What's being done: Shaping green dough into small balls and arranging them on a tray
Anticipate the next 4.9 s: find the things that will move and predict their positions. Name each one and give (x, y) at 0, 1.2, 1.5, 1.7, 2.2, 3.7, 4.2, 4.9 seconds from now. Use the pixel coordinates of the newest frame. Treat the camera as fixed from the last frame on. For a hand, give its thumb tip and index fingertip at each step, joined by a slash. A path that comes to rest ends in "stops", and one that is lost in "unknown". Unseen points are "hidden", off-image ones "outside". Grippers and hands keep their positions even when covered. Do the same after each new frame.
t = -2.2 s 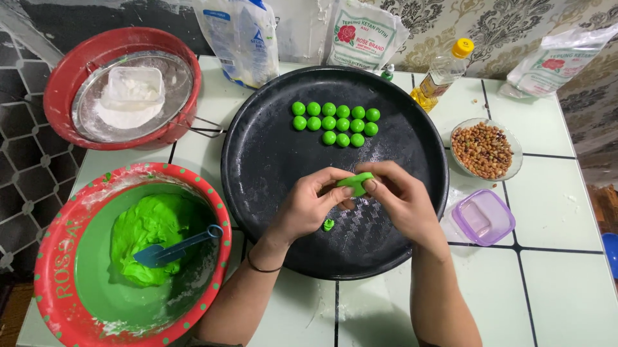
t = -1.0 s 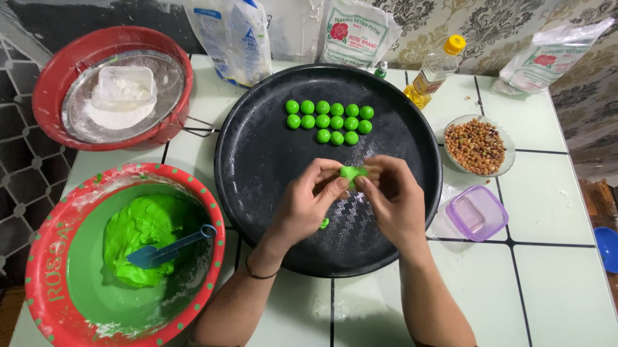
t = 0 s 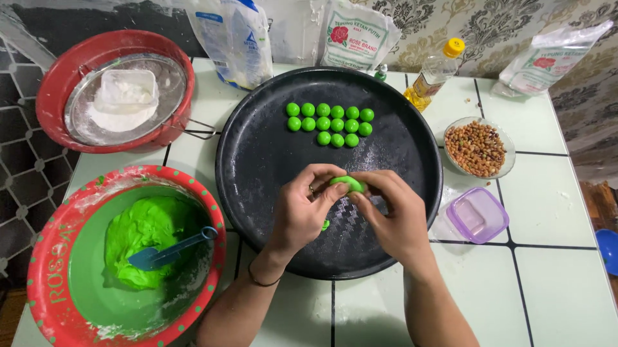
green dough piece: (346, 184) (352, 189) (351, 186) (352, 183) (354, 186) (348, 205) (348, 196) (359, 202)
left hand: (344, 185)/(344, 170) (349, 196)/(337, 171) (348, 196)/(344, 188) (339, 189)/(347, 185) (337, 181)/(350, 175) (351, 203)/(353, 196) (352, 199)/(352, 187) (359, 211)/(358, 187)
right hand: (353, 194)/(354, 174) (356, 200)/(352, 177) (362, 196)/(364, 173) (363, 189)/(366, 181) (365, 194)/(368, 179) (353, 215)/(356, 192) (358, 204)/(359, 192) (477, 143)/(479, 133)

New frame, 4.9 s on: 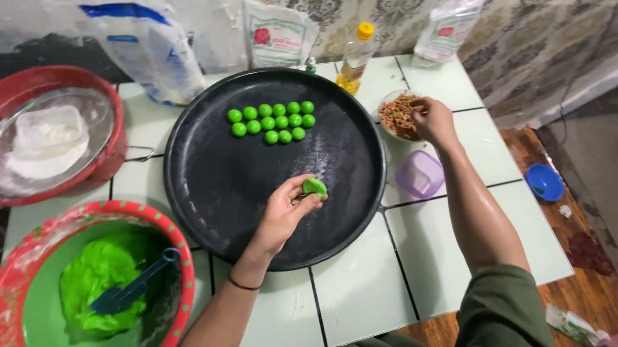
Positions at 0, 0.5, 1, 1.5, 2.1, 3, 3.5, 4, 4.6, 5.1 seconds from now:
green dough piece: (315, 188) (314, 193) (304, 181) (318, 187) (302, 186) (285, 201) (294, 194) (295, 202) (291, 200) (303, 192)
pinch of peanut filling: hidden hidden hidden hidden (345, 150) (313, 179) (294, 196) hidden hidden hidden
left hand: (316, 196)/(311, 174) (319, 194)/(319, 185) (310, 185)/(308, 173) (319, 188)/(322, 177) (298, 190)/(303, 176) (284, 203)/(287, 193) (280, 193)/(297, 182) (290, 211)/(299, 186) (280, 192)/(287, 204) (289, 199)/(296, 188)
right hand: (410, 113)/(410, 105) (401, 128)/(400, 124) (407, 128)/(406, 121) (408, 124)/(410, 120) (348, 150)/(344, 143) (395, 117)/(392, 109) (318, 201)/(307, 173) (299, 200)/(296, 194) (306, 199)/(297, 186) (317, 184)/(309, 180)

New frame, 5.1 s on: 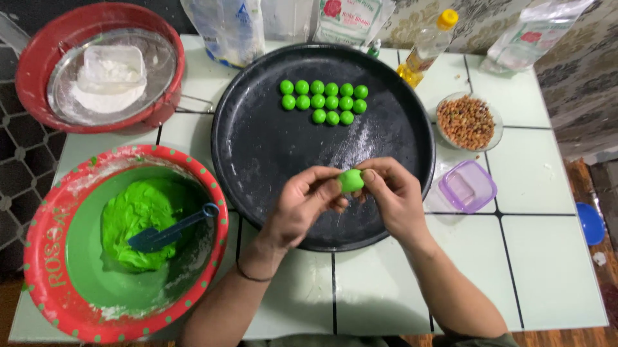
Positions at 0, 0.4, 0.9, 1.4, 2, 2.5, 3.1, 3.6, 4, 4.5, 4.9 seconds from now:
green dough piece: (351, 180) (357, 180) (342, 169) (344, 163) (339, 158) (345, 175) (352, 172) (335, 180) stops
left hand: (336, 185)/(343, 176) (349, 189)/(350, 168) (333, 175)/(330, 159) (334, 168)/(333, 159) (329, 170)/(328, 163) (337, 181)/(337, 170) (334, 187)/(349, 171) (332, 184)/(336, 168) (345, 190)/(342, 173) (331, 177)/(343, 169) (341, 190)/(342, 169)
right hand: (367, 176)/(359, 170) (372, 173)/(361, 192) (455, 183)/(454, 180) (456, 186)/(462, 199) (360, 196)/(353, 172) (357, 178)/(355, 166) (350, 179)/(357, 166) (349, 178)/(341, 173) (347, 182)/(346, 174) (354, 185)/(347, 179) (353, 184)/(352, 178)

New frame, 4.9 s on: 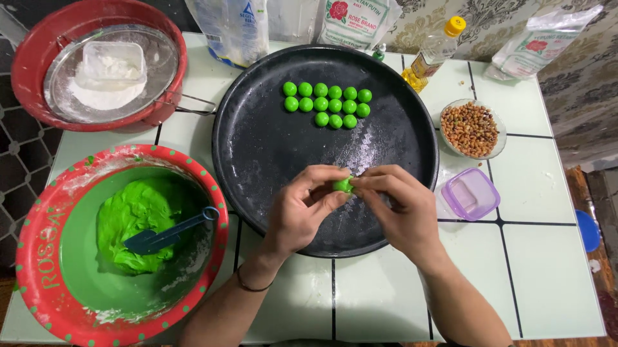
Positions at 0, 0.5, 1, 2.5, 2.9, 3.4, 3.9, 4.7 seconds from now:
left hand: (344, 193)/(346, 171) (326, 179)/(337, 162) (340, 189)/(347, 172) (347, 199)/(347, 177) (347, 198)/(348, 175) (348, 202)/(351, 176) (344, 205)/(347, 181) (340, 200)/(344, 181)
right hand: (357, 187)/(356, 181) (354, 183)/(351, 179) (359, 182)/(353, 181) (352, 192)/(353, 179) (360, 185)/(358, 171) (362, 191)/(361, 183) (357, 195)/(353, 186) (350, 202)/(352, 183)

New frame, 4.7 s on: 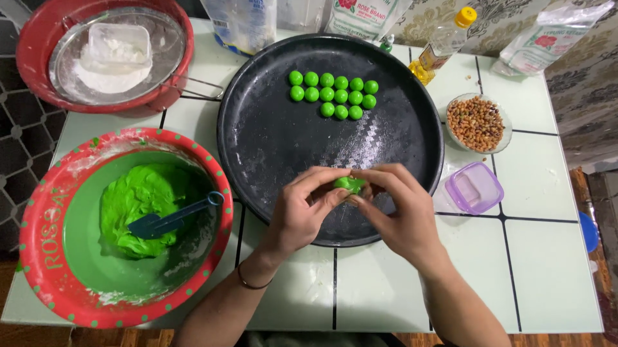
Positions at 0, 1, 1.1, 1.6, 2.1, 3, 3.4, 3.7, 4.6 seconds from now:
left hand: (346, 189)/(350, 170) (348, 192)/(350, 166) (350, 193)/(352, 166) (348, 189)/(351, 165) (348, 187)/(349, 158) (352, 188)/(355, 164) (356, 196)/(357, 169) (360, 197)/(362, 168) (345, 180)/(351, 166)
right hand: (355, 191)/(358, 172) (359, 189)/(358, 179) (359, 188)/(360, 183) (365, 180)/(362, 173) (365, 174)/(359, 167) (365, 179)/(361, 171) (373, 183)/(369, 169) (367, 189)/(366, 176) (360, 189)/(358, 174)

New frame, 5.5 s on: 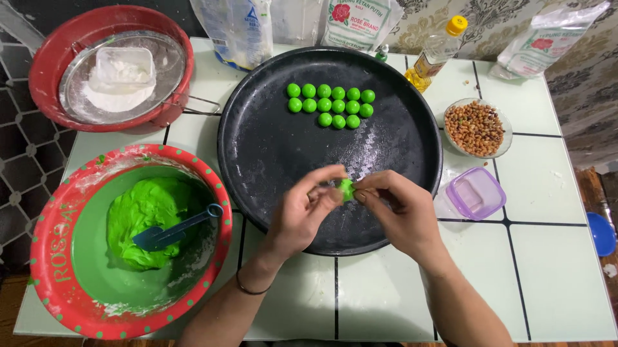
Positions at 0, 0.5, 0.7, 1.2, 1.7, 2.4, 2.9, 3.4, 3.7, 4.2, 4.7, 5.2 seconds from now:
left hand: (337, 194)/(342, 171) (340, 192)/(346, 170) (341, 193)/(347, 170) (334, 193)/(340, 174) (339, 199)/(342, 173) (340, 199)/(342, 173) (347, 197)/(348, 170) (343, 182)/(350, 165) (333, 172)/(341, 139) (319, 154)/(367, 127) (285, 146)/(343, 125) (321, 160)/(359, 152)
right hand: (360, 193)/(355, 184) (363, 187)/(356, 181) (351, 191)/(351, 180) (360, 189)/(354, 172) (358, 189)/(351, 184) (352, 190)/(349, 181) (362, 187)/(353, 181) (366, 190)/(362, 164) (344, 188)/(346, 165) (305, 248)/(284, 185) (301, 232)/(300, 176) (307, 221)/(304, 168)

